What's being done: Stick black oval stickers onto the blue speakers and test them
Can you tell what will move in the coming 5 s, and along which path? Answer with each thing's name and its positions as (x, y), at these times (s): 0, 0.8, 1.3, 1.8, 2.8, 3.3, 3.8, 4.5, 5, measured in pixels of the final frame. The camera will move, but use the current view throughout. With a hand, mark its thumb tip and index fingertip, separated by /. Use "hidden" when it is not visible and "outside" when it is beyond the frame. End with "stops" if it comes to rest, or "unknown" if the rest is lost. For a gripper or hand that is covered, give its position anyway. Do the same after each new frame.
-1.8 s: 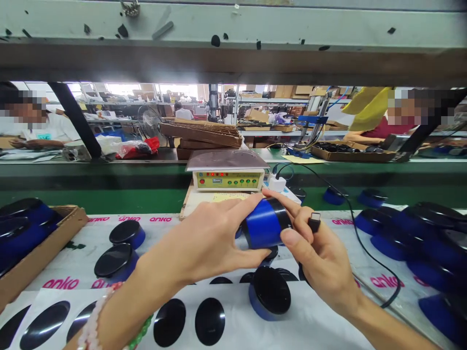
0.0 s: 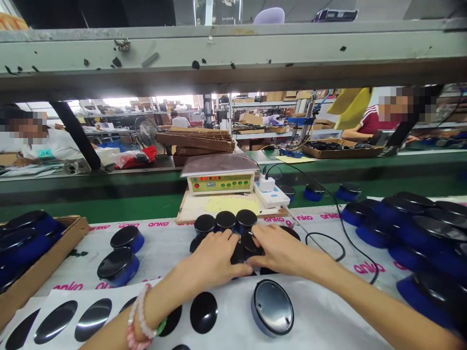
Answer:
black USB cable: (358, 249) (346, 249) (346, 286) (343, 288) (334, 256) (333, 233) (312, 255) (343, 234) (347, 239)
blue speaker: (252, 245) (238, 231) (166, 232) (153, 248) (148, 249) stops
blue speaker: (289, 236) (289, 236) (289, 236) (289, 236) (289, 236) (289, 236) (289, 236) (289, 236) (271, 237)
blue speaker: (225, 221) (225, 221) (225, 221) (225, 221) (234, 210) (243, 218) (167, 206) (144, 231) (144, 231)
blue speaker: (205, 225) (205, 225) (205, 225) (205, 225) (205, 225) (205, 225) (205, 225) (205, 225) (215, 224)
blue speaker: hidden hidden hidden (313, 211) (323, 215) stops
left hand: (248, 266)/(240, 244) (254, 247)/(252, 216) (174, 238)/(171, 217) (169, 241)/(166, 224) (242, 222)/(235, 193) (249, 231)/(250, 201) (176, 205)/(172, 197) (205, 226)/(202, 212) (224, 225)/(217, 209)
right hand: (255, 255)/(263, 246) (239, 221)/(261, 220) (280, 182)/(283, 179) (302, 194)/(304, 193) (249, 212)/(253, 210) (241, 206)/(257, 208) (253, 195)/(271, 199) (246, 230)/(250, 225) (266, 241)/(268, 230)

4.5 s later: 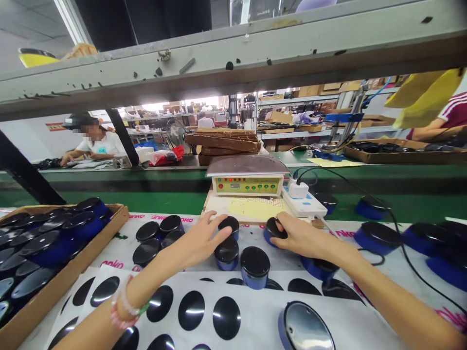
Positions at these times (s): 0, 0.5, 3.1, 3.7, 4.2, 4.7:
black USB cable: (409, 264) (416, 271) hidden hidden (400, 336) (404, 339)
blue speaker: (319, 266) (304, 252) (278, 262) stops
blue speaker: (276, 230) (263, 230) stops
blue speaker: hidden hidden hidden hidden (448, 273) (285, 234)
left hand: (229, 229)/(226, 214) (249, 230)/(241, 212) unknown
right hand: (272, 239)/(277, 233) (295, 255)/(299, 242) (439, 221)/(455, 207) (333, 208)/(333, 198) (444, 273)/(432, 250) (279, 235)/(279, 226)

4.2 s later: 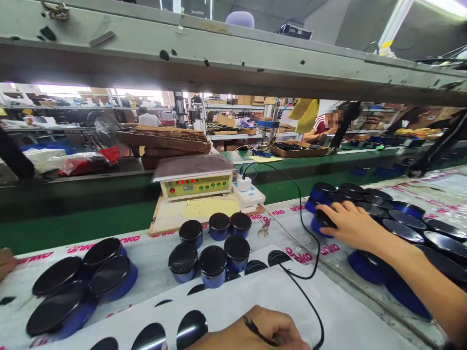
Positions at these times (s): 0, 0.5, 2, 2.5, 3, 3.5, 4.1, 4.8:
black USB cable: (310, 275) (266, 270) stops
blue speaker: (212, 265) (212, 265) (194, 300) outside (143, 277) (141, 280) stops
blue speaker: (236, 253) (236, 253) (236, 253) (236, 253) (241, 240) (248, 241) stops
blue speaker: (191, 233) (191, 233) (191, 233) (191, 233) (191, 233) (191, 233) (191, 233) (209, 254)
blue speaker: (183, 262) (183, 262) (183, 262) (183, 262) (183, 262) (217, 272) (203, 336) outside
blue speaker: (325, 223) (237, 225) (258, 222) stops
left hand: (307, 346)/outside (258, 278)/(251, 262) (207, 310)/(197, 250) outside/(122, 332) (152, 288)/(154, 255) (218, 295)/(214, 249) outside/(192, 307) outside/(116, 332)
right hand: (324, 223)/(318, 211) (232, 228)/(232, 219) unknown

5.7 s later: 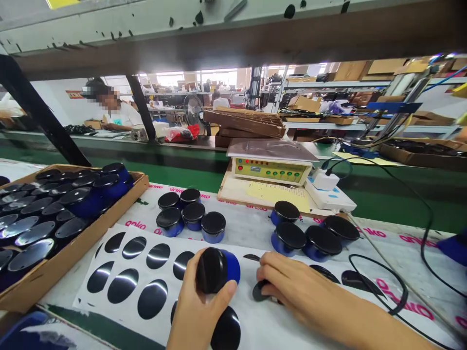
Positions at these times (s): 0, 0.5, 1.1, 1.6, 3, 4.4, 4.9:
blue speaker: (288, 238) (288, 238) (288, 238) (288, 238) (288, 238) (297, 268) (192, 272)
blue speaker: (217, 270) (262, 299) (255, 296) (255, 296) hidden (184, 174) (184, 174)
left hand: (225, 271)/(208, 249) (271, 330)/(254, 274) (272, 323)/(254, 273) (272, 325)/(254, 273) (216, 168)/(213, 163) (293, 295)/(293, 222) (200, 271)/(185, 251)
right hand: (271, 281)/(263, 293) (275, 268)/(286, 292) (267, 276)/(282, 299) (269, 280)/(283, 300) (333, 268)/(350, 284) (296, 261)/(278, 249) outside/(216, 316)

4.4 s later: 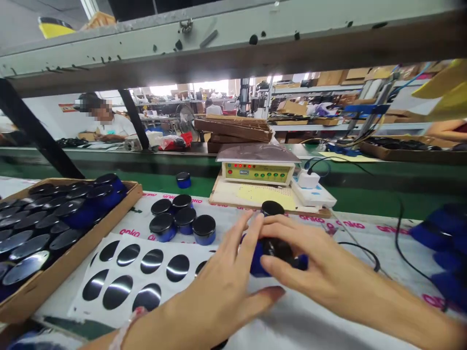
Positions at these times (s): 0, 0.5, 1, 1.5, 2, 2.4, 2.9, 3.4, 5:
blue speaker: (204, 229) (204, 229) (204, 229) (204, 229) (204, 229) (204, 229) (204, 229) (204, 229) (176, 268)
blue speaker: (270, 257) (182, 272) (201, 280) (232, 291) (227, 288) (225, 287) (226, 288) (227, 289) (172, 189)
left hand: (268, 282)/(262, 217) (189, 269)/(177, 253) (212, 286)/(196, 255) (239, 319)/(224, 265) (245, 322)/(224, 265) (245, 322)/(224, 265) (246, 321)/(225, 265) (239, 310)/(226, 258) (177, 267)/(161, 249)
right hand: (266, 250)/(253, 241) outside/(206, 312) (238, 311)/(241, 304) (242, 252)/(251, 269) (233, 262)/(246, 279) (232, 265)/(245, 279) (235, 269)/(246, 283) (235, 270)/(248, 268) (239, 315)/(230, 307)

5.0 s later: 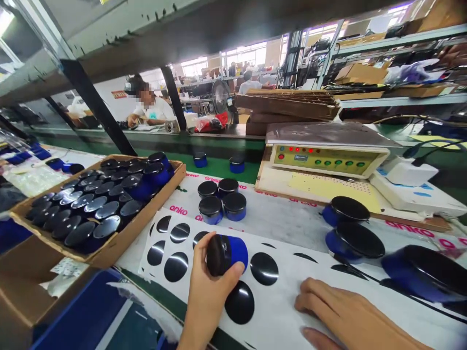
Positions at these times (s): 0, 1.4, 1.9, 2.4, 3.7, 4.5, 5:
blue speaker: (227, 255) (287, 297) (289, 296) (288, 294) (225, 156) (221, 168) (221, 168)
blue speaker: (234, 206) (234, 206) (234, 206) (234, 206) (234, 206) (208, 259) (211, 258)
left hand: (234, 259)/(213, 234) (306, 333)/(271, 253) (309, 333)/(274, 256) (310, 331)/(276, 254) (261, 159)/(256, 155) (203, 255)/(199, 233) (212, 257)/(200, 232)
right hand: (311, 330)/(295, 316) (306, 264)/(320, 287) (297, 268)/(312, 292) (295, 272)/(308, 292) (319, 254)/(318, 263) (256, 328)/(247, 297) (262, 337)/(261, 346)

